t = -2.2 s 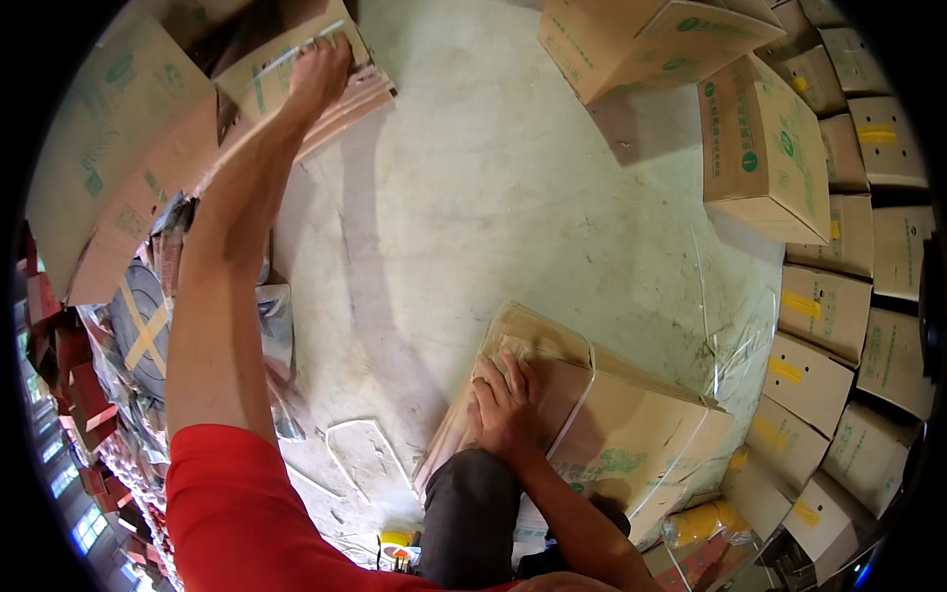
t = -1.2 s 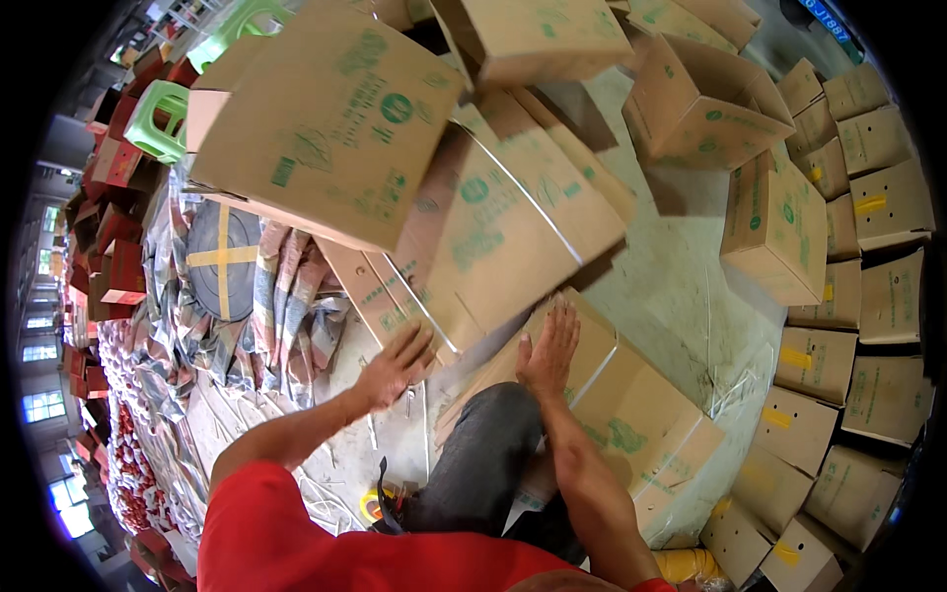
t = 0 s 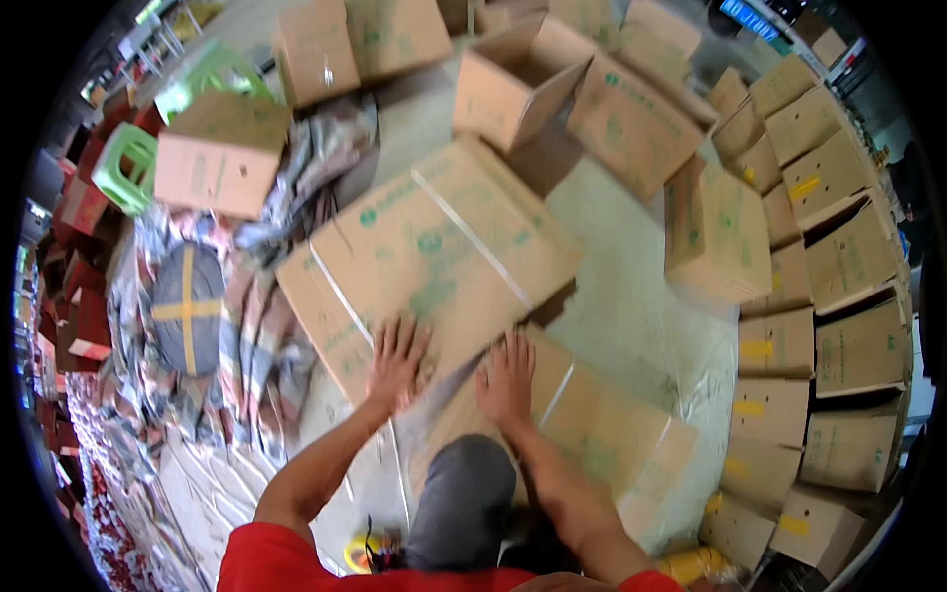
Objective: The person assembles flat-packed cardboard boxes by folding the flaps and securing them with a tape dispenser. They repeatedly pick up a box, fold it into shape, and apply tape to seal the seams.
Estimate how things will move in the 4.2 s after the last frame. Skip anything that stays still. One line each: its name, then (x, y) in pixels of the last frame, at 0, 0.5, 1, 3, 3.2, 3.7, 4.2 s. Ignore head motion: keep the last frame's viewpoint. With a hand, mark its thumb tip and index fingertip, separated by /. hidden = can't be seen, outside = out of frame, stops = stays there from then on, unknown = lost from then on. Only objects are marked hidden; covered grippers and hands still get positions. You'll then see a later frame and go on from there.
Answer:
strapped bundle of flat cardboard boxes: (426, 266) (410, 308) (393, 387) stops
metal scissors: hidden hidden hidden outside outside outside (439, 509)
left hand: (432, 366)/(426, 330) (424, 351)/(418, 321) (384, 524)/(374, 504) outside outside outside (423, 517)/(429, 500)
right hand: (483, 369)/(496, 347) (481, 348)/(489, 333) (558, 524)/(579, 504) (586, 582)/(612, 569) (612, 556)/(642, 547) (614, 512)/(639, 507) (607, 518)/(632, 515)

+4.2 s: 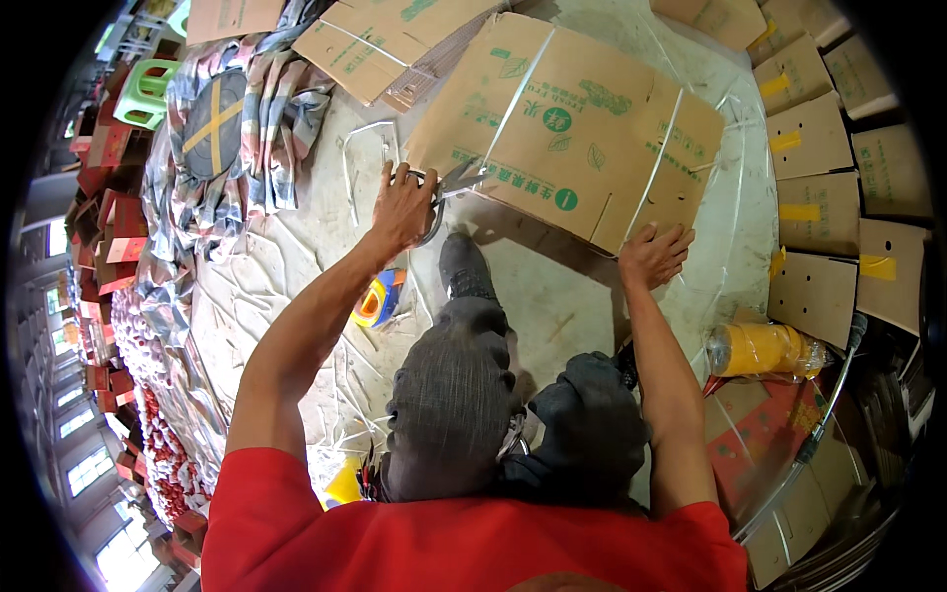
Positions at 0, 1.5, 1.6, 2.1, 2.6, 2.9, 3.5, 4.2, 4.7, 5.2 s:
metal scissors: (444, 189) (464, 189) (463, 190) (457, 189) (463, 184) (462, 184) (533, 255) (615, 230) (667, 237) (495, 211)
left hand: (426, 206)/(431, 174) (443, 207)/(444, 197) (446, 210)/(446, 200) (445, 208)/(447, 196) (450, 203)/(453, 192) (456, 215)/(459, 199) (517, 276)/(533, 259) (575, 240)/(577, 231) (624, 251)/(632, 233) (473, 254)/(479, 223)
right hand: (651, 225)/(681, 227) (652, 227)/(681, 228) (652, 228)/(682, 229) (653, 227)/(682, 227) (654, 229)/(683, 228) (655, 229)/(684, 228) (651, 229)/(680, 228) (660, 239)/(676, 226) (657, 243)/(678, 231) (665, 240)/(691, 230)

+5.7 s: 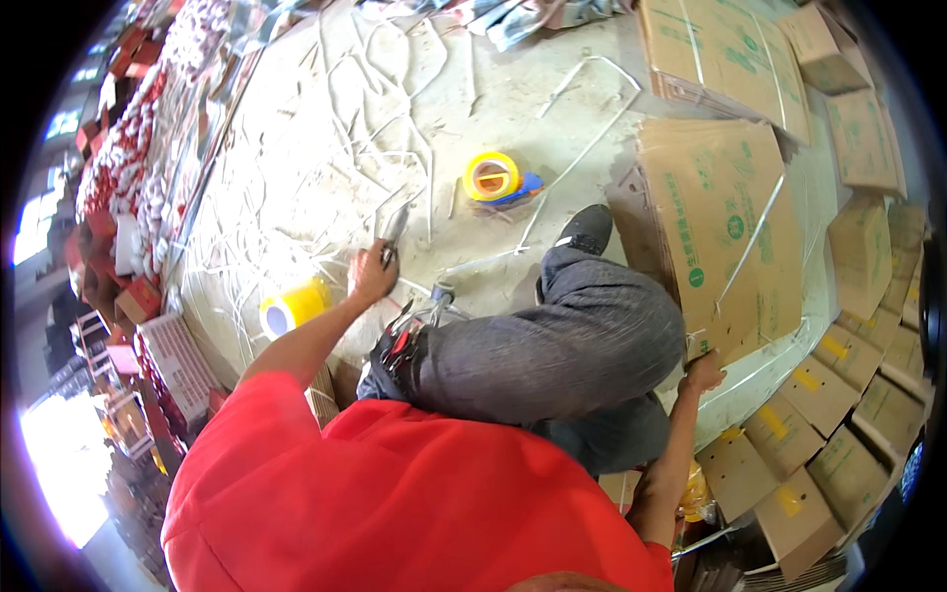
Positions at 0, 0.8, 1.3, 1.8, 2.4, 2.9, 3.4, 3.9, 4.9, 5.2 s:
metal scissors: (394, 237) (373, 317) stops
foldable cardboard box with green print: (732, 237) (762, 272) (721, 372) (659, 280) (652, 276) (662, 264) (670, 245) (666, 242) (674, 259) (658, 249)
blue and orange tape dispenser: (499, 181) (499, 181) (499, 181) (499, 181) (499, 181) (499, 181) (505, 177) (499, 175) (381, 212) (381, 212)
left hand: (396, 260)/(391, 244) (511, 185)/(520, 130) (736, 214)/(765, 191) (626, 150)/(647, 132) (638, 121)/(629, 96) (624, 86)/(616, 67) (532, 178)/(528, 152) (490, 194)/(495, 183) (654, 92)/(602, 43) (611, 107)/(569, 48)
right hand: (720, 350)/(726, 373) (775, 445)/(778, 428) (713, 515)/(707, 492) (705, 422)/(687, 392) (677, 436)/(679, 422) (716, 392)/(706, 371) (708, 397)/(705, 386) (703, 408)/(702, 397) (699, 402)/(693, 394) (714, 392)/(707, 395)

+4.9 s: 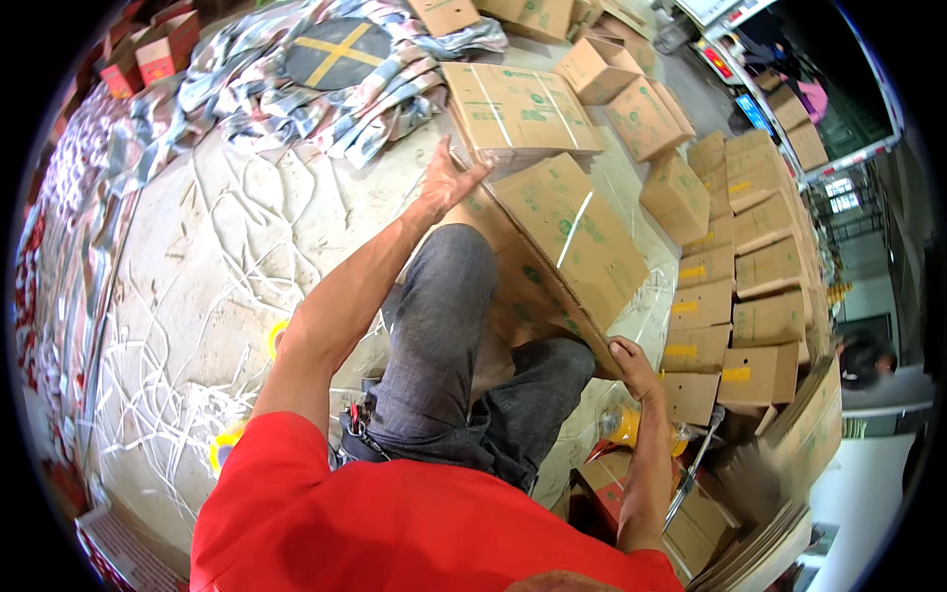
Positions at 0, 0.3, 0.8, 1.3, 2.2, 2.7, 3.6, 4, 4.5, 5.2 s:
foldable cardboard box with green print: (536, 274) (521, 273) (530, 270) (478, 235) (420, 193) (440, 192) (431, 194) (402, 204) (400, 194) (393, 203)
left hand: (491, 162)/(443, 141) (469, 180)/(423, 151) (430, 173)/(426, 158) (383, 148)/(385, 139) (356, 148)/(352, 142) (424, 224)/(412, 211) (387, 177)/(367, 140) (337, 204)/(327, 190) (428, 123)/(415, 125) (419, 183)/(415, 153)
right hand: (612, 345)/(604, 347) (617, 330)/(614, 339) (606, 303)/(610, 307) (564, 236)/(562, 242) (472, 210)/(484, 203) (486, 195)/(476, 196) (500, 225)/(503, 218) (461, 232)/(469, 214) (454, 226)/(467, 207) (454, 220)/(473, 202)

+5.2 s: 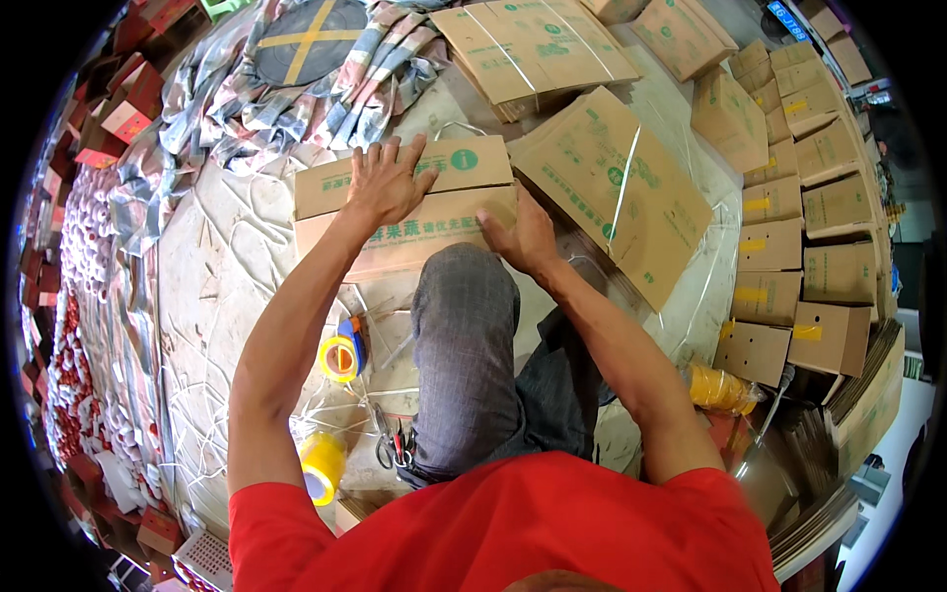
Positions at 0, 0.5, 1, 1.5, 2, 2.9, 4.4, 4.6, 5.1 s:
foldable cardboard box with green print: (407, 204) (410, 206) (419, 203) (414, 202) (409, 198) (401, 219) (394, 225) stops
blue and orange tape dispenser: (343, 352) (343, 352) (343, 352) (344, 346) (309, 342) (442, 180) (461, 175) (455, 177) (471, 180)
left hand: (432, 172)/(418, 135) (438, 176)/(423, 134) (399, 184)/(380, 147) (365, 354)/(344, 344) (318, 353)/(302, 334) (433, 207)/(433, 151) (449, 200)/(441, 155) (444, 202)/(437, 157) (443, 212)/(477, 148)
right hand: (480, 214)/(500, 180) (496, 202)/(503, 183) (516, 171)/(517, 180) (507, 170)/(512, 179) (504, 171)/(503, 179) (490, 181)/(490, 182) (495, 146)/(480, 172) (484, 155)/(475, 174) (497, 173)/(495, 191)

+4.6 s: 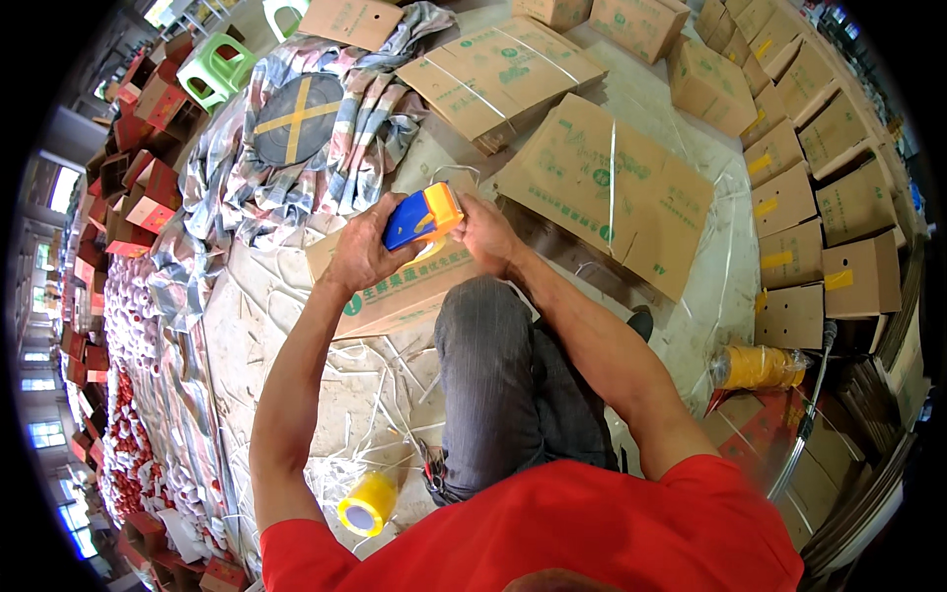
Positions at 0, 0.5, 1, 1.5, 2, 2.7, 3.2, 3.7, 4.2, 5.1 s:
foldable cardboard box with green print: (397, 274) (397, 274) (397, 274) (397, 274) (413, 267) (423, 257) (411, 234) (399, 254) stops
blue and orange tape dispenser: (423, 219) (436, 205) (450, 195) (461, 191) (473, 189) (463, 201) (456, 198) (459, 218) (356, 261) (280, 308)
left hand: (424, 242)/(410, 205) (424, 252)/(434, 189) (422, 251)/(447, 202) (436, 247)/(456, 208) (433, 248)/(459, 208) (427, 260)/(458, 213) (447, 236)/(458, 210) (460, 219)/(466, 207) (376, 255)/(375, 248) (305, 300)/(320, 273)
right hand: (456, 192)/(451, 211) (469, 205)/(473, 222) (558, 192)/(563, 212) (540, 214)/(543, 232) (486, 248)/(486, 259) (476, 217)/(468, 206) (494, 220)/(500, 202) (478, 254)/(475, 224) (479, 236)/(483, 223) (468, 207)/(482, 205)

